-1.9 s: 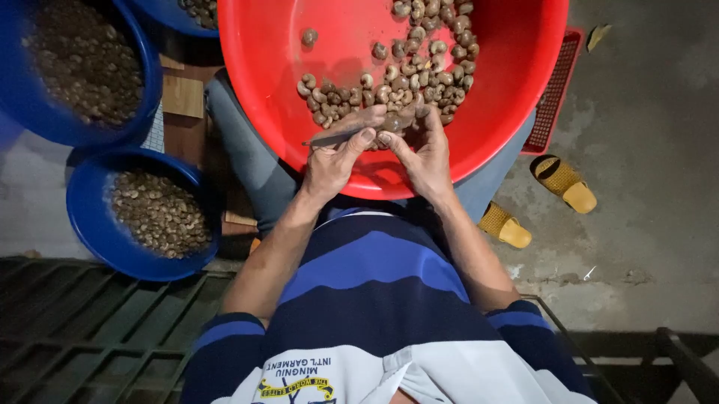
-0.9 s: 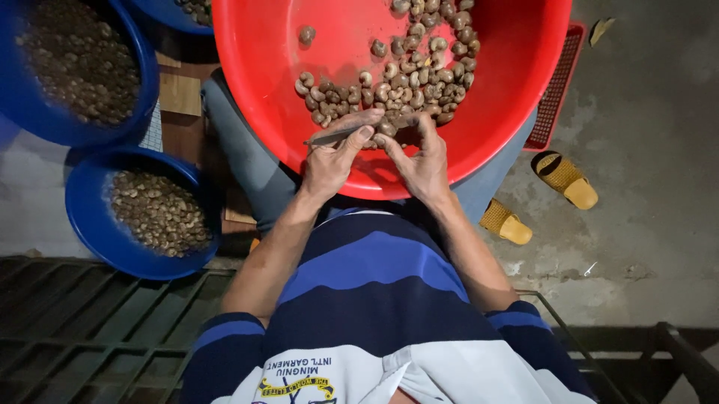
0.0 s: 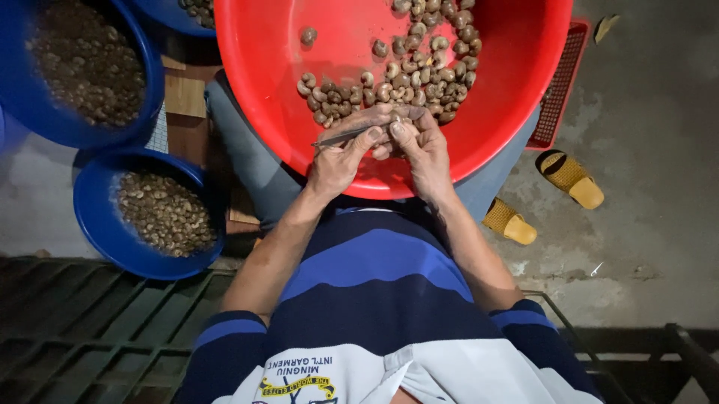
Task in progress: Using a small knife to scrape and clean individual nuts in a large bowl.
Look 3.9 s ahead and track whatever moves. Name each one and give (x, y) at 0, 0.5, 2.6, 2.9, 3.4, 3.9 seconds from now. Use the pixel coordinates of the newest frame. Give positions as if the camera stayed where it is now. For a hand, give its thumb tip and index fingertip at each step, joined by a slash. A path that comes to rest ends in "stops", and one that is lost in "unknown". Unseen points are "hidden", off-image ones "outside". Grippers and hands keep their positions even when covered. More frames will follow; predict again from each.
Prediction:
small metal knife: (344, 137) (333, 130) (321, 129) (305, 120) (299, 120) (308, 120)
handful of brown cashew nuts: (399, 117) (480, 116) hidden hidden hidden hidden
left hand: (380, 130)/(386, 115) (372, 120)/(378, 110) (351, 122)/(355, 108) (332, 107)/(339, 92) (327, 107)/(329, 96) (341, 109)/(343, 98)
right hand: (395, 125)/(395, 112) (466, 106)/(470, 97) unknown

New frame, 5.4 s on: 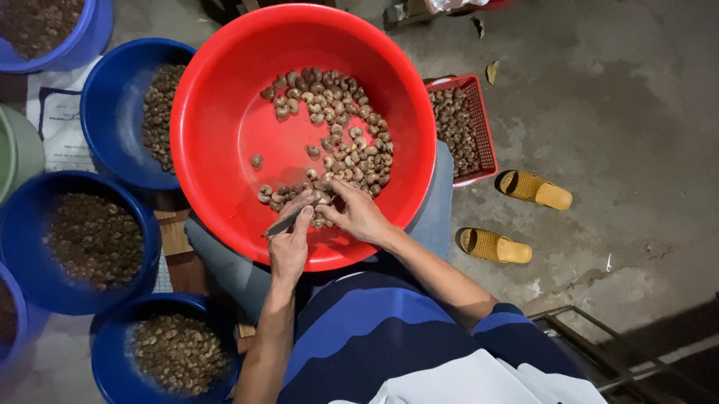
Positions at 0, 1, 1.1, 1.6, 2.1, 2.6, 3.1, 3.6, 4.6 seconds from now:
left hand: (309, 207)/(313, 199) (322, 212)/(325, 205) (321, 211)/(326, 205) (323, 211)/(327, 203) (324, 211)/(329, 203) (327, 214)/(332, 207) (325, 210)/(331, 204) (327, 209)/(333, 202) (323, 208)/(326, 200)
right hand: (319, 213)/(321, 194) (332, 215)/(333, 194) stops

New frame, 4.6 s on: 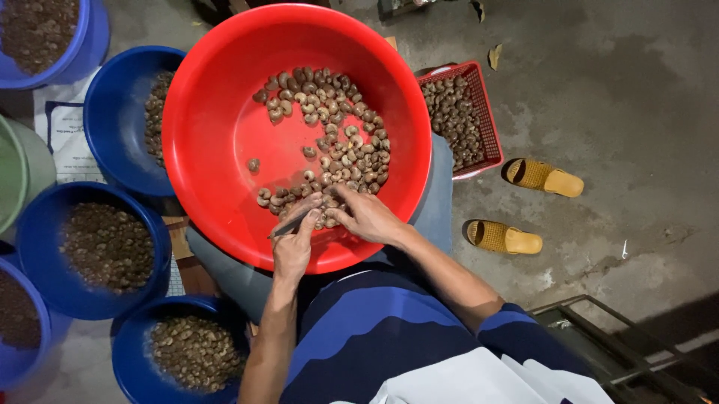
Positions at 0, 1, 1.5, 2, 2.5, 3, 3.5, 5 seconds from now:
small metal knife: (292, 224) (289, 225) (287, 226) (291, 221) (292, 223) (294, 219) (294, 216) (241, 228)
handful of brown cashew nuts: (330, 202) (330, 198) (328, 196) (334, 194) (333, 197) (333, 201) (349, 188) hidden
left hand: (317, 210)/(321, 202) (312, 210)/(317, 199) (310, 211)/(315, 199) (316, 206)/(319, 196) (319, 207)/(322, 197) (319, 205)/(322, 196) (315, 204)/(319, 195) (250, 211)/(251, 195)
right hand: (332, 215)/(331, 196) (329, 208)/(328, 187) (330, 207)/(329, 189) (333, 206)/(335, 187) (326, 212)/(337, 188) (332, 211)/(338, 192) (345, 195)/(347, 188) (297, 196)/(287, 188)

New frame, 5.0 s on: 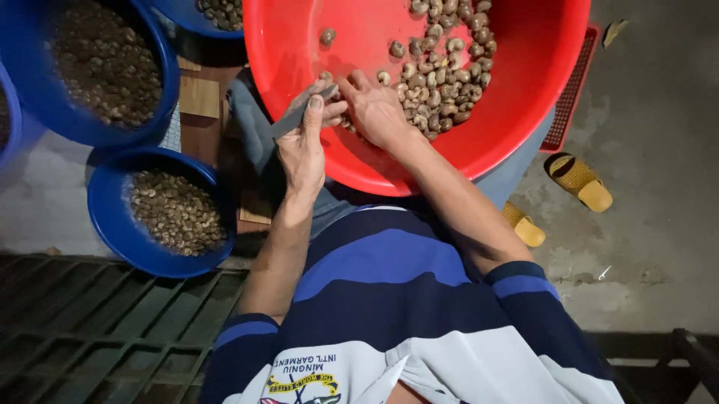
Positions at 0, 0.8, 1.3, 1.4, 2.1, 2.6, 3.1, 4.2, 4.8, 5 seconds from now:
small metal knife: (297, 117) (306, 118) (314, 119) (319, 121) (355, 132) (351, 131) (352, 131) (349, 127) (340, 126) (332, 125)
handful of brown cashew nuts: hidden hidden (378, 94) (389, 95) (405, 113) (404, 115) (405, 116) (436, 120) (633, 135) hidden
left hand: (317, 101)/(321, 81) (329, 107)/(336, 91) (338, 107)/(344, 91) (350, 107)/(356, 92) (388, 125)/(396, 112) (384, 123)/(392, 111) (385, 123)/(393, 111) (380, 120)/(388, 112) (366, 120)/(372, 109) (361, 116)/(365, 102)
right hand: (349, 104)/(343, 89) (363, 104)/(362, 93) (367, 105)/(371, 93) (383, 106)/(383, 92) (396, 125)/(405, 111) (404, 124)/(407, 104) (403, 126)/(406, 106) (428, 126)/(438, 113) (616, 121)/(641, 107) (568, 92)/(587, 71)

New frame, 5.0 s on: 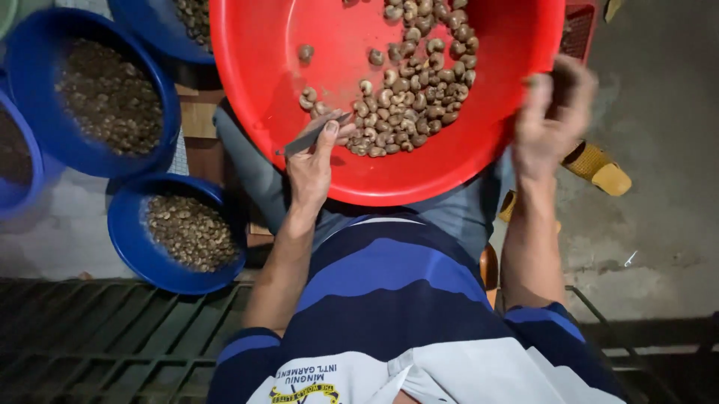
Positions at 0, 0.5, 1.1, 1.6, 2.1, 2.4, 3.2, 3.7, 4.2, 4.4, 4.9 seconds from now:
small metal knife: (308, 139) (293, 145) (291, 140) (337, 140) (336, 145) (334, 145) (330, 141) (338, 146) (332, 146) (331, 147) (326, 147)
handful of brown cashew nuts: hidden hidden (347, 86) (380, 115) (387, 121) (385, 123) (382, 122) (384, 121) (384, 122) (385, 123) (436, 111)
left hand: (334, 127)/(338, 113) (314, 129)/(321, 114) (313, 126)/(317, 111) (368, 127)/(371, 113) (366, 128)/(372, 118) (365, 130)/(371, 117) (356, 129)/(364, 115) (367, 133)/(371, 119) (363, 132)/(369, 118) (363, 134)/(370, 120) (367, 134)/(372, 125)
right hand: (536, 80)/(550, 58) (319, 79)/(312, 40) (341, 96)/(342, 85) (380, 124)/(385, 105) (374, 130)/(385, 111) (378, 133)/(390, 114) (375, 131)/(384, 109) (377, 130)/(381, 111) (383, 133)/(383, 115) (383, 132)/(384, 115) (433, 116)/(439, 99)

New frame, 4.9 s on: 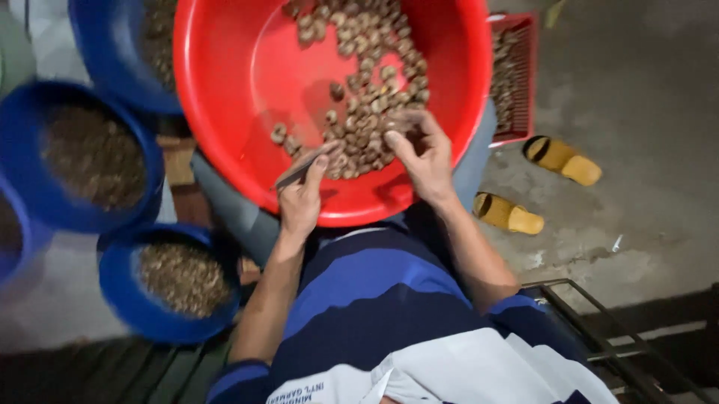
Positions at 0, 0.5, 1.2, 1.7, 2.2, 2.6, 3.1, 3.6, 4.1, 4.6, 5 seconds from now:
handful of brown cashew nuts: (397, 128) (538, 104) hidden hidden hidden hidden hidden hidden hidden hidden hidden
handful of brown cashew nuts: hidden hidden hidden hidden (340, 134) (344, 138) (347, 141) (350, 139) (350, 140) (404, 119) (556, 91)
left hand: (334, 156)/(339, 148) (328, 154)/(333, 145) (317, 154)/(320, 140) (309, 156)/(313, 143) (316, 148)/(319, 136) (327, 151)/(332, 139) (331, 152)/(334, 139) (329, 154)/(333, 141) (332, 154)/(335, 142) (326, 153)/(332, 143) (323, 152)/(327, 140)
right hand: (393, 132)/(398, 117) (518, 96)/(529, 95) (391, 90)/(393, 68) (347, 93)/(339, 78) (342, 139)/(338, 129) (345, 146)/(343, 131) (344, 152)/(346, 135) (352, 144)/(348, 129) (351, 148)/(349, 128) (398, 125)/(403, 107) (545, 92)/(550, 81)

